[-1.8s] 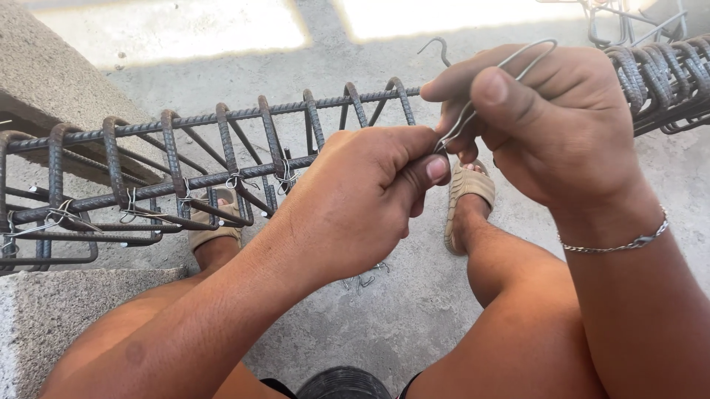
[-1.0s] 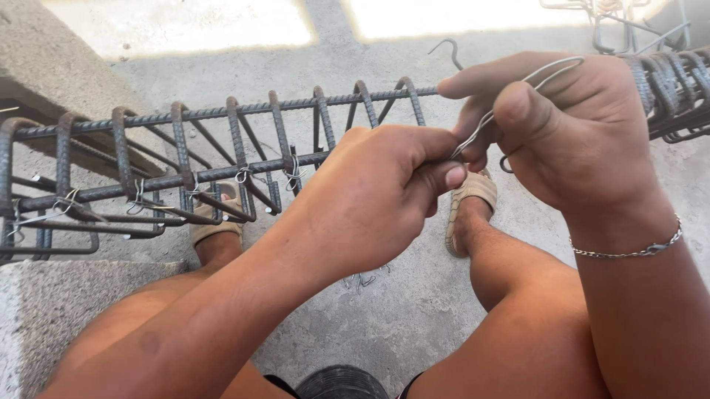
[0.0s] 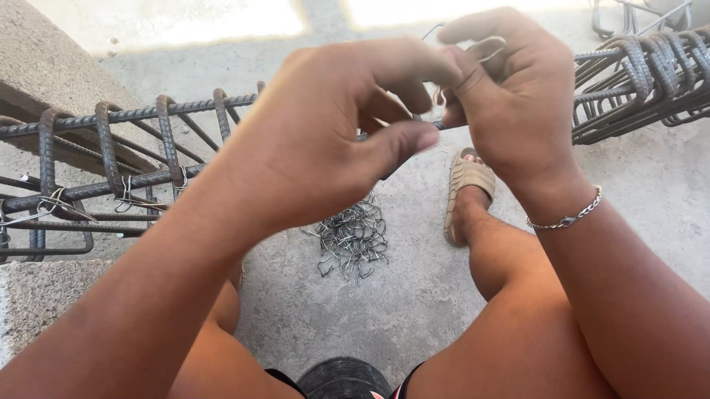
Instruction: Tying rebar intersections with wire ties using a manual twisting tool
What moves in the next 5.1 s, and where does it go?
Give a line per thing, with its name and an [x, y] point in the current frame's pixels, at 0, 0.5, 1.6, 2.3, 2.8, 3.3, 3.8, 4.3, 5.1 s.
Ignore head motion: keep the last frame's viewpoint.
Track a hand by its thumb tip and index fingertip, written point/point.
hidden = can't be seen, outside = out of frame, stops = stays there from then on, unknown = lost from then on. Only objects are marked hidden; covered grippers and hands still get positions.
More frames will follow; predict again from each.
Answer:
metal rebar tying hook: [466, 78] [471, 75] [469, 89] [511, 76] [498, 155] [483, 172] [491, 179] [487, 184] [446, 216]
looped wire tie: [464, 61] [465, 80] [394, 150] [413, 116] [411, 121] [410, 127] [411, 116] [412, 116] [408, 134]
left hand: [433, 138]/[466, 88] [438, 118]/[442, 115] [398, 159]/[400, 164] [386, 175]/[385, 176] [382, 180]/[379, 182] [384, 185]/[380, 185] [382, 178]/[377, 179] [384, 177]/[379, 179] [388, 164]/[379, 172]
right hand: [436, 55]/[442, 41] [453, 50]/[427, 80] [475, 102]/[477, 97] [533, 109]/[513, 92] [518, 183]/[490, 153] [494, 184]/[466, 158] [501, 194]/[465, 163] [492, 198]/[459, 164] [448, 270]/[439, 204]

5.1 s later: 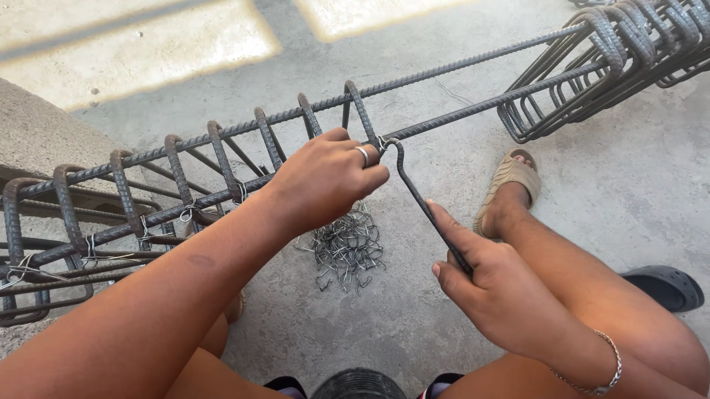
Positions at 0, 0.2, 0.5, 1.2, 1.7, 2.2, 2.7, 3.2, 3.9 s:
metal rebar tying hook: [433, 219] [427, 225] [418, 238] [417, 250] [391, 264] [347, 252] [340, 237] [333, 223] [336, 208]
left hand: [371, 174]/[362, 183] [382, 156]/[374, 168] [388, 148]/[387, 154] [378, 154]/[377, 150] [386, 120]/[378, 129] [386, 128]/[396, 133] [411, 123]/[399, 143] [374, 120]/[368, 136] [315, 221]/[285, 187]
right hand: [440, 274]/[425, 208] [436, 290]/[431, 216] [423, 301]/[426, 225] [416, 270]/[409, 256] [363, 315]/[362, 259] [315, 303]/[329, 264] [316, 315]/[335, 277] [315, 306]/[320, 277] [302, 302]/[285, 271]

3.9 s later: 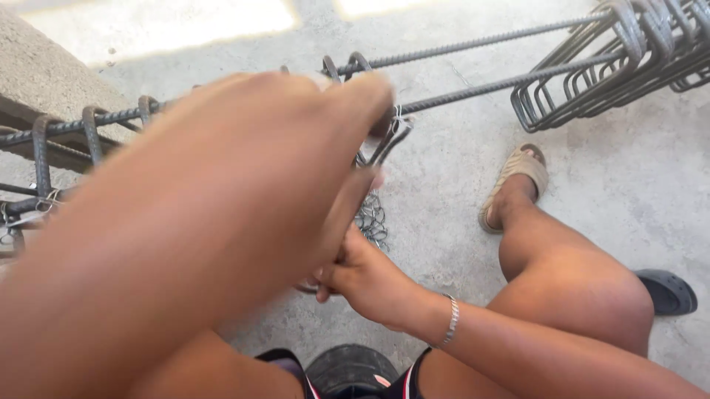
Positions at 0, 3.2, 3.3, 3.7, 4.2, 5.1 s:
metal rebar tying hook: [364, 183] [379, 182] [396, 175] [423, 149] [456, 157] [474, 143]
right hand: [321, 267]/[307, 237] [349, 238]/[349, 218] [369, 223]/[369, 202] [405, 202]/[398, 180] [435, 196]/[428, 164] [443, 185]/[439, 151]

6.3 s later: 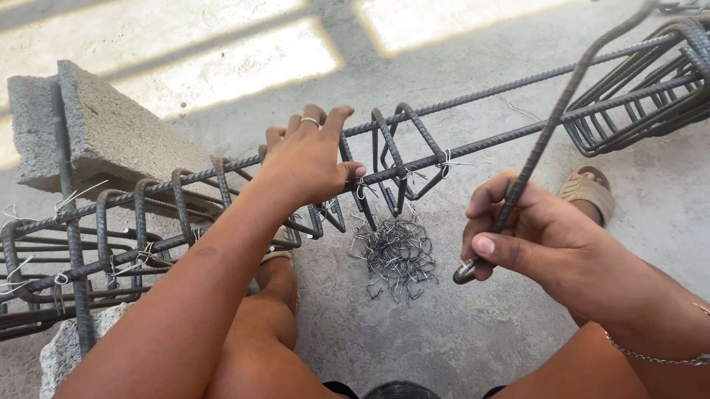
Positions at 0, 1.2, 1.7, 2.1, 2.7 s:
metal rebar tying hook: [541, 144] [485, 139] [511, 191] [528, 176] [504, 127]
left hand: [362, 165]/[345, 105] [451, 162]/[401, 92] [442, 175]/[420, 99] [436, 174]/[419, 96] [443, 174]/[416, 94]
right hand: [484, 240]/[473, 214] [500, 166]/[489, 132] [539, 208]/[513, 181] [548, 208]/[532, 168] [512, 155]/[509, 113]

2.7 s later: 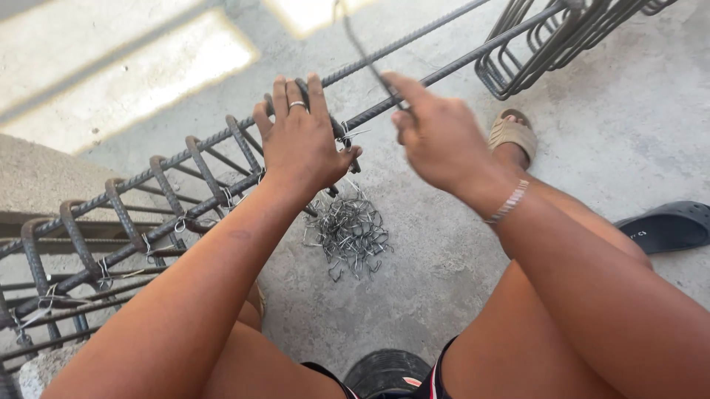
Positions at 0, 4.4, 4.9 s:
metal rebar tying hook: [386, 86] [495, 30] [448, 43]
rectangular rebar stirrup: hidden [525, 46] [485, 61]
left hand: [359, 146]/[308, 74] [475, 33]/[470, 17] [428, 50]/[424, 32]

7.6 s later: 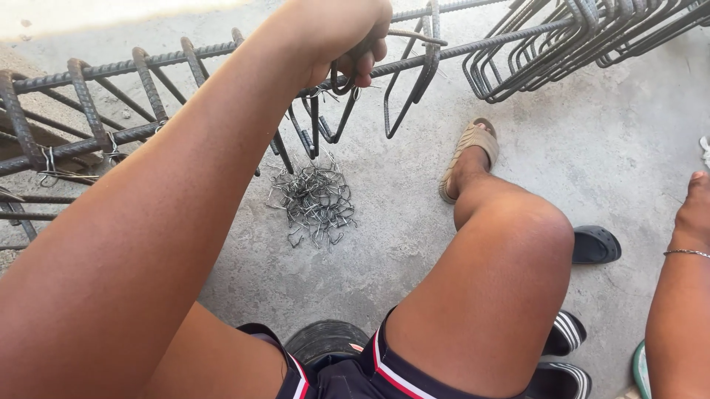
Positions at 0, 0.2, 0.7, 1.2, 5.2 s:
metal rebar tying hook: [377, 35] [381, 22] [360, 29] [388, 40] [299, 30]
left hand: [379, 38]/[383, 55] [383, 34]/[378, 52] [358, 26]/[363, 50] [383, 33]/[397, 39] [284, 19]/[297, 28]

